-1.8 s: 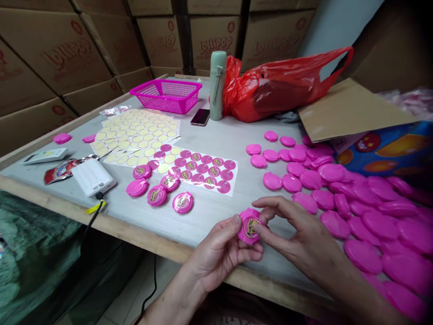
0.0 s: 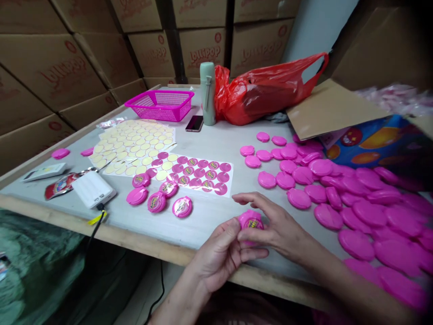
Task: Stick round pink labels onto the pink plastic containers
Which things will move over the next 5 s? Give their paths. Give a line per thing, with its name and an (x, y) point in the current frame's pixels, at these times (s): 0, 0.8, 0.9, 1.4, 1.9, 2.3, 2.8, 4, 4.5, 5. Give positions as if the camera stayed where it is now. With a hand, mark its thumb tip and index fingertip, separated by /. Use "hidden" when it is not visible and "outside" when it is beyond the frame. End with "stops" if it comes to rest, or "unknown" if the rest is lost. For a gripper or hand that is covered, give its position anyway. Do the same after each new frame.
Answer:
pink round container: (251, 226) (238, 226) (220, 222) (117, 194) (135, 193) (135, 192) (125, 189) (121, 192) stops
sheet of pink labels: (193, 173) (193, 173) (193, 173) (193, 173) (188, 175) (184, 178) stops
smartphone: (194, 123) (194, 123) (194, 123) (194, 123) (194, 123) (194, 123) hidden (234, 212) stops
left hand: (241, 218)/(257, 225) (225, 210)/(251, 217) (198, 206)/(221, 210) (123, 189)/(121, 179) (143, 191)/(142, 182) (142, 191)/(139, 181) (137, 193)/(132, 180) (210, 195)/(243, 193) (205, 194)/(242, 192) (206, 194)/(239, 191)
right hand: (238, 232)/(233, 201) (248, 212)/(239, 209) (255, 200)/(244, 203) (196, 166)/(200, 163) (196, 165)/(198, 160) (212, 150)/(213, 146) unknown

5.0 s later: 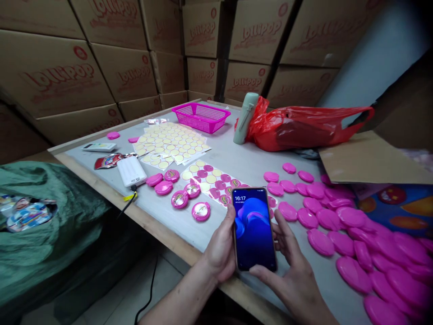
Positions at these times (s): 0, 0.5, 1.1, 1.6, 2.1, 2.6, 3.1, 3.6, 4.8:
sheet of pink labels: (216, 183) (216, 183) (216, 183) (229, 193) (241, 228) (328, 272) (317, 255) (287, 244) (283, 242)
smartphone: (254, 229) (251, 226) (221, 152) stops
left hand: (232, 204)/(265, 211) (229, 200)/(260, 200) (230, 215)/(235, 205) (232, 212)/(232, 207) (241, 216)/(236, 210) (260, 215)/(263, 211) (257, 220)/(269, 221) (255, 213)/(258, 210) (254, 209)/(258, 207)
right hand: (252, 257)/(277, 213) (246, 258)/(269, 206) (225, 158)/(227, 155) (241, 184)/(242, 179) (234, 210)/(242, 207) (293, 229)/(298, 211) (290, 236)/(288, 221) (284, 234)/(277, 222) (278, 231)/(278, 231)

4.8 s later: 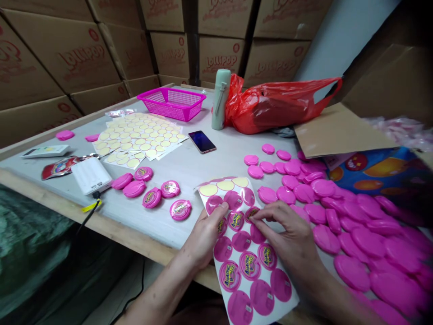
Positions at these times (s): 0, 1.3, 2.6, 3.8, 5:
sheet of pink labels: (244, 244) (233, 235) (234, 236) (240, 219) (204, 170)
round pink label: hidden hidden (266, 179) (202, 194) outside
left hand: (229, 198)/(235, 195) (215, 195)/(223, 191) (222, 196)/(225, 190) unknown
right hand: (256, 216)/(255, 216) (263, 219)/(260, 216) (247, 232)/(261, 198) (242, 207)/(236, 189) outside

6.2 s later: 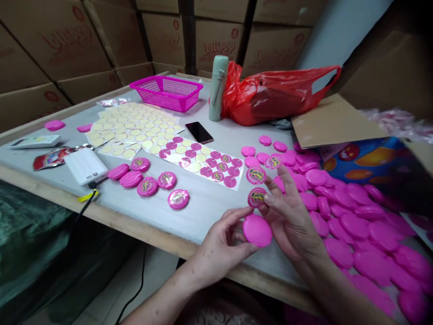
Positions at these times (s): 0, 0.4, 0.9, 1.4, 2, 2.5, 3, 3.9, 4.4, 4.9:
pink round container: (257, 230) (251, 223) (240, 216) (243, 217) (245, 220) (247, 222) (247, 223) (248, 223) (246, 223) (243, 222)
round pink label: (256, 197) (258, 201) (257, 216) (251, 226) (249, 224) (250, 224) (250, 224) (249, 223) (248, 223) (244, 221)
round pink label: (256, 175) (255, 176) (252, 177) (244, 181) (245, 182) (247, 180) (249, 178) (249, 177) (248, 175) (260, 164)
round pink label: (273, 162) (272, 163) (272, 158) (263, 163) (261, 164) (263, 164) (264, 163) (263, 163) (261, 164) (267, 163)
left hand: (267, 248)/(258, 210) (250, 225)/(250, 201) (231, 206)/(241, 198) (233, 204)/(247, 204) (236, 206)/(250, 212) (238, 208)/(252, 215) (239, 208)/(254, 215) (240, 208)/(256, 213) (239, 207)/(254, 214) (234, 205)/(251, 209)
right hand: (263, 195)/(278, 165) (265, 196)/(278, 166) (263, 209)/(279, 161) (257, 219)/(272, 166) (255, 216)/(267, 167) (254, 216)/(266, 166) (255, 216)/(267, 166) (255, 215)/(266, 166) (254, 216)/(262, 169) (251, 219)/(271, 171)

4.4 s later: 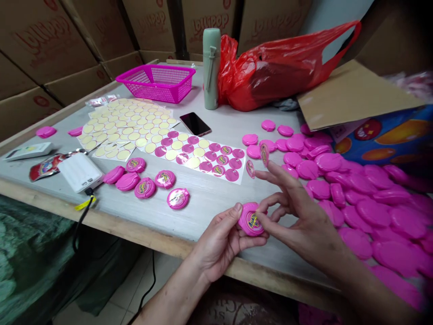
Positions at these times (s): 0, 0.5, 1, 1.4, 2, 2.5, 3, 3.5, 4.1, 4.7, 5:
pink round container: (252, 219) (248, 219) (248, 221) (257, 225) (168, 185) (151, 175) stops
pink round container: (254, 152) (254, 152) (254, 152) (254, 152) (254, 152) (247, 162) (241, 212) (243, 207) (240, 206) (249, 213) (250, 213)
round pink label: (253, 220) (249, 219) (249, 222) (258, 229) (168, 186) (152, 173) stops
round pink label: (250, 169) (263, 156) (254, 164) (247, 164) hidden hidden (251, 168) (255, 172) (258, 211) (253, 217) (252, 216)
round pink label: (265, 154) (271, 153) (267, 153) (262, 151) (317, 124) (261, 115) (301, 142) (285, 139) (262, 158) (256, 161) (258, 160)
left hand: (242, 204)/(259, 211) (236, 202)/(256, 206) (239, 205)/(256, 209) (252, 215)/(264, 209) (150, 176)/(163, 171) (186, 187)/(183, 172) (234, 214)/(238, 198) (233, 203)/(242, 197) (230, 200)/(242, 195) (239, 203)/(252, 203) (240, 203)/(255, 204)
right hand: (259, 213)/(266, 161) (256, 217)/(277, 163) (250, 214)/(267, 160) (241, 212)/(261, 155) (262, 188)/(307, 133) (247, 168)/(259, 124) (256, 215)/(304, 154) (274, 199)/(288, 143) (264, 205)/(267, 158) (257, 210)/(260, 164) (257, 209)/(260, 163)

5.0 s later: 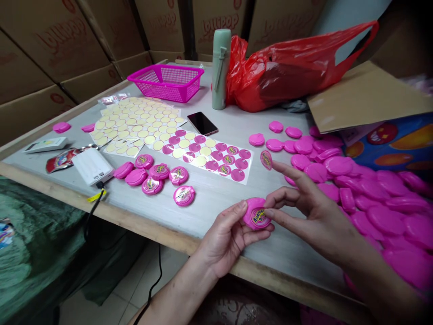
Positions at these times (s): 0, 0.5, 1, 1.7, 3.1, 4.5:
pink round container: (256, 213) (255, 214) (255, 213) (256, 216) (138, 161) (152, 158)
pink round container: (256, 140) (256, 140) (256, 140) (256, 140) (256, 136) (252, 219)
round pink label: (267, 160) (266, 159) (264, 157) (274, 152) (261, 106) (268, 160)
left hand: (246, 202)/(261, 204) (246, 202)/(261, 205) (247, 202)/(261, 201) (243, 204)/(263, 206) (142, 156)/(138, 145) (259, 237)/(247, 201)
right hand: (264, 209)/(269, 163) (265, 207)/(270, 163) (262, 209)/(268, 166) (255, 217)/(274, 160) (243, 139)/(256, 106) (261, 214)/(275, 167)

